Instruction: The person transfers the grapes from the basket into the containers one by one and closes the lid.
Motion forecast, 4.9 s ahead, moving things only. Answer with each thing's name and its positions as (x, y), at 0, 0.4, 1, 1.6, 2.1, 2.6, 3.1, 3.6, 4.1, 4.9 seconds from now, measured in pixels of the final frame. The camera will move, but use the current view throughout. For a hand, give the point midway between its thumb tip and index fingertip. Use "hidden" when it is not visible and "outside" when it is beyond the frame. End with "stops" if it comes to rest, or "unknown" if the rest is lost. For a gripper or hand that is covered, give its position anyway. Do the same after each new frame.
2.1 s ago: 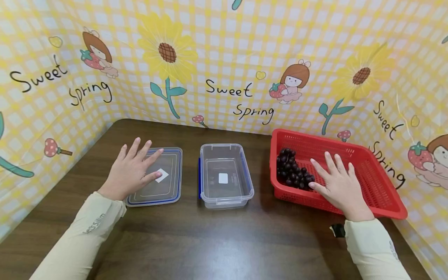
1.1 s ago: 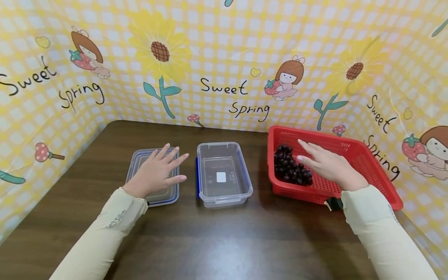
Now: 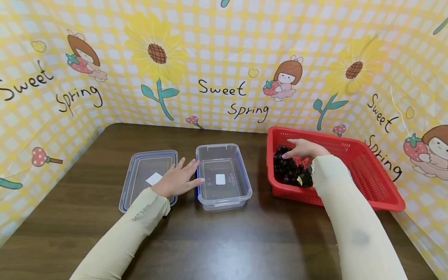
small bunch of dark grapes: (282, 159) (282, 159) (282, 158) (280, 157) (281, 153) (286, 145) (281, 135) (256, 135) (224, 142) (215, 154)
right hand: (276, 148) (274, 151) (270, 155) (268, 157) (269, 151) (273, 137) (270, 128) (244, 127) (213, 134) (205, 146)

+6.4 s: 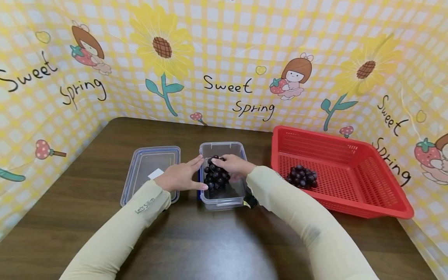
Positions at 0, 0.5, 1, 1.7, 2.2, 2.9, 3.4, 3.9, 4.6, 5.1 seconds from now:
right hand: (209, 159) (216, 149) (249, 144) (302, 150) (322, 158) (305, 163) (293, 170) (284, 175) (285, 174) (292, 163)

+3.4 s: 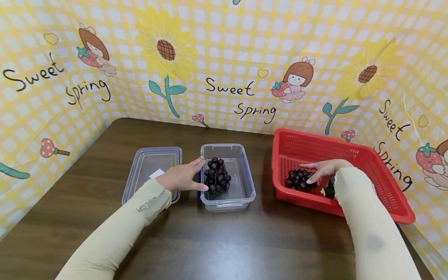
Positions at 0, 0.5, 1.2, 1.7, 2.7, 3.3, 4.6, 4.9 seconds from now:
long bunch of dark grapes: (300, 180) (295, 179) (293, 179) (297, 173) (294, 143) (267, 142) (231, 170) (231, 169)
right hand: (294, 173) (285, 178) (286, 177) (292, 165) (289, 129) (251, 126) (225, 160) (224, 158)

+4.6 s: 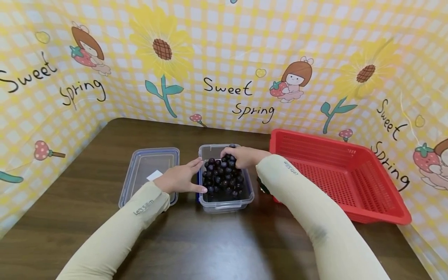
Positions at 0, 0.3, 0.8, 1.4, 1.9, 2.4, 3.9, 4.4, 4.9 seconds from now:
clear plastic lid with blue rim: (151, 177) (151, 177) (151, 177) (151, 177) (151, 177) (151, 177) (152, 179) (151, 181) (161, 168)
left hand: (199, 175) (198, 175) (198, 176) (199, 175) (181, 151) (142, 147) (120, 186) (118, 193) (128, 181)
right hand: (223, 161) (222, 159) (223, 157) (226, 150) (209, 139) (183, 146) unknown

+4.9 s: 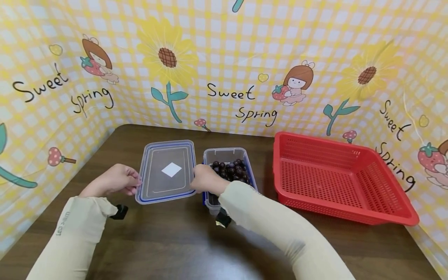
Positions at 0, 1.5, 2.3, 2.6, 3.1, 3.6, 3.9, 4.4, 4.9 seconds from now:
clear plastic lid with blue rim: (167, 171) (217, 162) (228, 141) (229, 145) (228, 152) (230, 165) (232, 168) (229, 172) (230, 172)
left hand: (136, 184) (181, 157) (193, 149) (196, 143) (196, 150) (199, 160) (202, 165) stops
right hand: (187, 184) (238, 157) (245, 143) (246, 138) (240, 144) (240, 156) (242, 160) (241, 162) (242, 164)

